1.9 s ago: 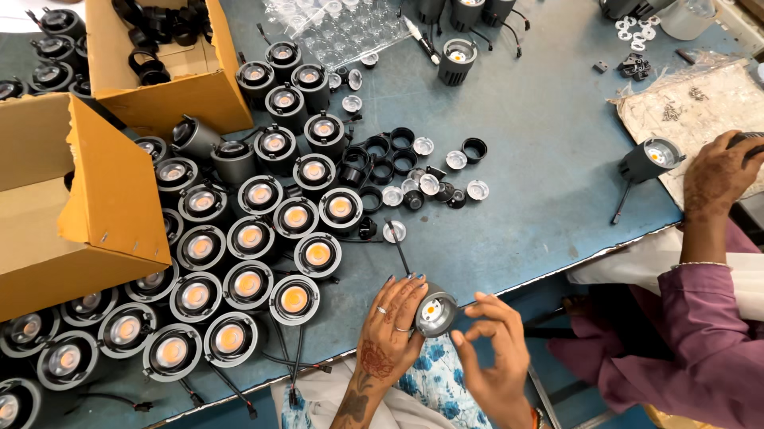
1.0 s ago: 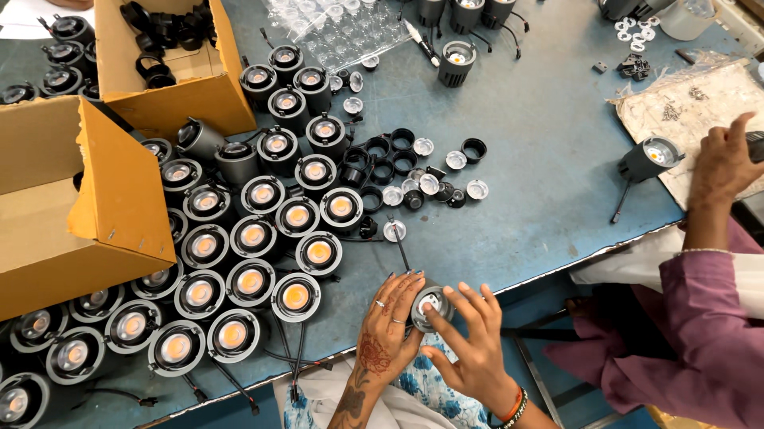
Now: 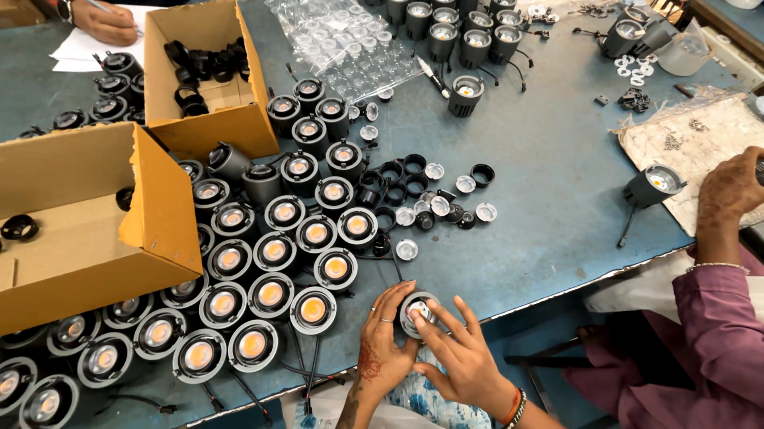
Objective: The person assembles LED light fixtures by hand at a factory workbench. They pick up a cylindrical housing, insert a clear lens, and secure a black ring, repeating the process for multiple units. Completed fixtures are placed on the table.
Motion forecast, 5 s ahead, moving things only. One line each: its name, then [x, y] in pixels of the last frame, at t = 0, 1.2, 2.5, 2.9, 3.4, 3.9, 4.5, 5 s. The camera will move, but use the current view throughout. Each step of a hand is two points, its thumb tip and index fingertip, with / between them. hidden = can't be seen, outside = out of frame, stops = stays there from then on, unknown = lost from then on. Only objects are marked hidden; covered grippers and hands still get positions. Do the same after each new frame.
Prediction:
grey cylindrical LED housing with cable: [419, 315] [422, 324] [428, 303] [428, 304] [428, 306] [427, 303] stops
clear round lens: [407, 249] [396, 248] [425, 301] [423, 302] [424, 304] [423, 304] [421, 299] [426, 296]
left hand: [414, 330]/[410, 285] [410, 335]/[413, 294] [437, 330]/[418, 279] [435, 329]/[418, 282] [435, 331]/[417, 282] [436, 329]/[417, 280] stops
right hand: [415, 365]/[420, 319] [401, 264]/[390, 247] [436, 315]/[415, 295] [442, 312]/[413, 298] [440, 315]/[413, 300] [438, 319]/[415, 300] [434, 319]/[417, 291] [386, 236]/[377, 219]

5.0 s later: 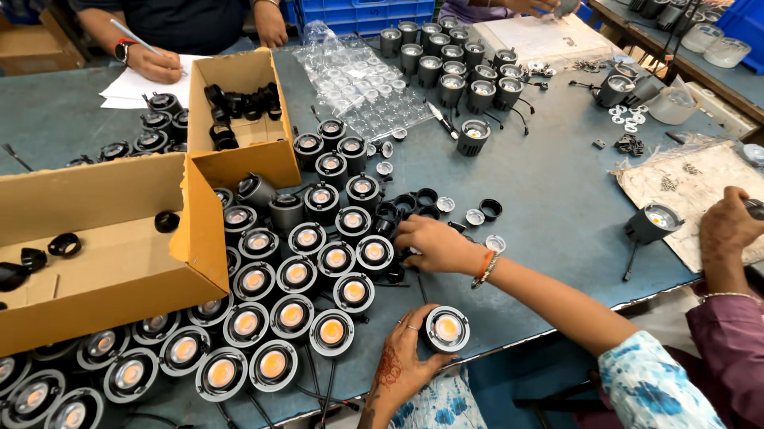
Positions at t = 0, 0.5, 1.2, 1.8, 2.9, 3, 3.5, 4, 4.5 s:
black plastic ring: [403, 248] [472, 282] [473, 310] [452, 329] stops
right hand: [407, 267]/[399, 250] [482, 270]/[478, 277] [484, 334]/[468, 301] [468, 353]/[444, 325] [457, 357]/[446, 315] [464, 365]/[439, 319] [462, 355]/[444, 322] [457, 363]/[445, 321] [457, 357]/[454, 317]

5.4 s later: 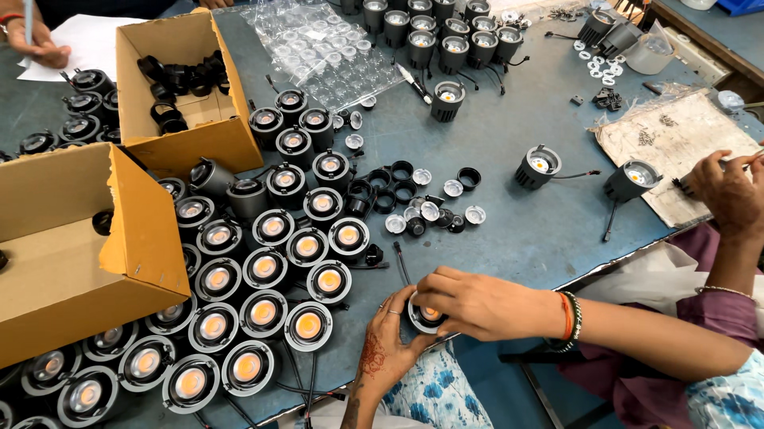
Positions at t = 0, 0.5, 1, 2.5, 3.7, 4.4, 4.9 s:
grey cylindrical LED housing with cable: [427, 311] [430, 309] [430, 311] [431, 309] [429, 309] [433, 316] [426, 351]
black plastic ring: [429, 311] [431, 308] [431, 311] [433, 307] [431, 310] [439, 311] [437, 349]
left hand: [434, 337]/[412, 286] [435, 338]/[418, 288] [436, 335]/[416, 286] [436, 337]/[417, 286] [438, 333]/[415, 286] [435, 345]/[406, 287] [388, 318]/[417, 326]
right hand: [441, 340]/[417, 295] [434, 335]/[430, 295] [445, 338]/[420, 301] [439, 332]/[428, 298] [430, 337]/[428, 297] [435, 331]/[450, 298] [437, 381]/[449, 334]

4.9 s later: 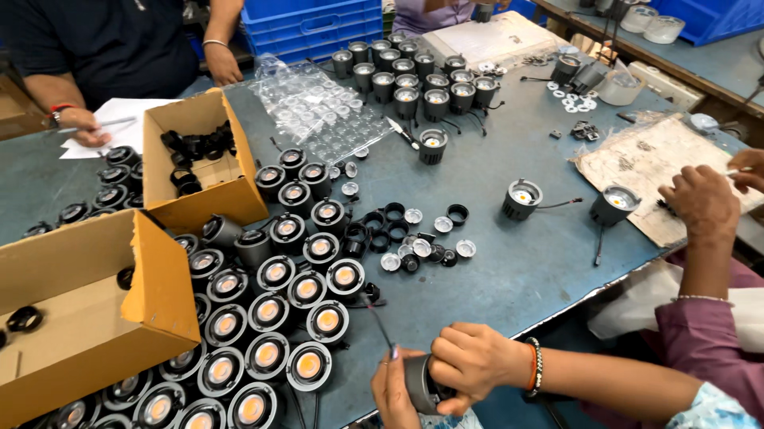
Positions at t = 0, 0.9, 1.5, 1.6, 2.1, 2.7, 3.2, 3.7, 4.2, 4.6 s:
grey cylindrical LED housing with cable: [427, 384] [427, 414] [427, 382] [420, 371] [420, 356] [404, 384] [411, 357] [414, 351] [413, 349] [405, 356]
black plastic ring: [438, 381] hidden hidden hidden [435, 349] [411, 375] [419, 352] [422, 347] [420, 346] [412, 351]
left hand: [390, 351]/[420, 359] [438, 416]/[447, 388] [429, 389]/[419, 351] [427, 396]/[411, 349] [417, 395]/[408, 329] [422, 414]/[400, 350] [427, 378]/[409, 328] [428, 372]/[411, 324] [426, 362]/[408, 326] [419, 378]/[405, 334]
right hand: [437, 413]/[448, 365] [444, 394]/[451, 396] [443, 382]/[435, 359] [447, 383]/[432, 345] [417, 372]/[420, 324] [416, 412]/[396, 348] [413, 380]/[422, 333] [415, 359]/[424, 331] [409, 361]/[422, 336] [407, 373]/[416, 339]

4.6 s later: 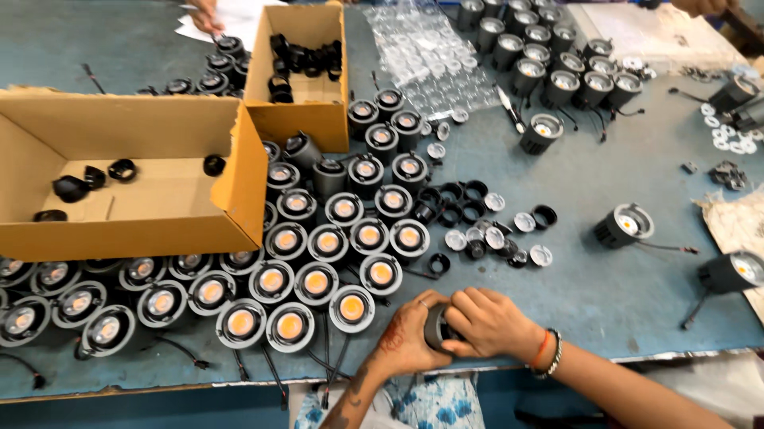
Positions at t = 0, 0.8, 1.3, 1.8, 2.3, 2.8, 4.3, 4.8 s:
grey cylindrical LED housing with cable: [443, 328] [438, 319] [450, 304] [460, 300] [453, 304] [447, 313] stops
clear round lens: hidden [444, 317] [459, 301] [462, 297] [453, 302] [448, 314] stops
black plastic ring: [451, 325] [443, 317] [459, 302] [462, 298] [453, 302] [448, 314] stops
small bunch of clear lenses: [443, 129] [443, 129] [443, 129] [443, 129] [443, 129] [442, 129] [456, 142] [466, 176]
left hand: [451, 353]/[449, 307] [447, 345]/[438, 302] [450, 337]/[440, 282] [452, 332]/[444, 281] [452, 336]/[441, 280] [438, 306]/[443, 285] [440, 308]/[444, 294] [427, 303]/[434, 286]
right hand: [441, 344]/[459, 316] [434, 344]/[447, 303] [437, 331]/[449, 282] [446, 328]/[470, 277] [447, 333]/[454, 278] [439, 139]/[433, 126] [449, 148]/[449, 137] [444, 297]/[441, 268]

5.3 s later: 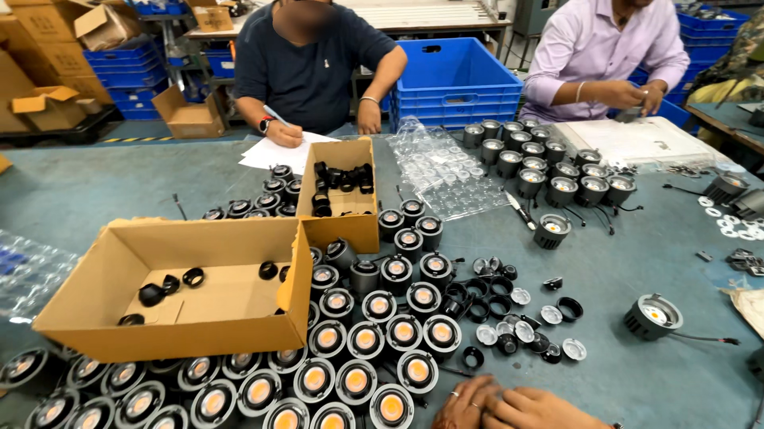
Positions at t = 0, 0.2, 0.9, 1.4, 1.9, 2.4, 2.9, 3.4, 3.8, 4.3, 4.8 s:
grey cylindrical LED housing with cable: [492, 415] [490, 417] [504, 423] [495, 416] [493, 195] [461, 219] stops
black plastic ring: hidden hidden hidden [501, 415] [497, 192] [462, 212] stops
grey cylindrical LED housing with cable: [552, 231] [552, 231] [552, 231] [552, 231] [552, 231] [552, 231] [570, 214] [540, 406] [501, 421] [495, 423] [504, 427]
clear round lens with black rim: [574, 349] [574, 349] [574, 349] [574, 349] [574, 349] [574, 349] [574, 349] [574, 349] [574, 349] [580, 337] [577, 367]
left hand: [477, 405]/[491, 381] [481, 418]/[485, 392] [483, 416]/[488, 392] [469, 403]/[475, 382] [491, 417]/[488, 391] [496, 415]/[501, 401] [486, 403]/[494, 397] [489, 423]/[484, 378] outside/[500, 386] outside/[493, 390] outside/[502, 394]
right hand: [508, 428]/[487, 411] [517, 421]/[502, 405] outside/[513, 406] [504, 422]/[477, 386] [479, 212]/[490, 178] [455, 222]/[463, 189] [562, 225]/[561, 194] [524, 427]/[545, 378] [568, 400]/[576, 373] [574, 341]/[574, 326] [592, 379]/[576, 349]

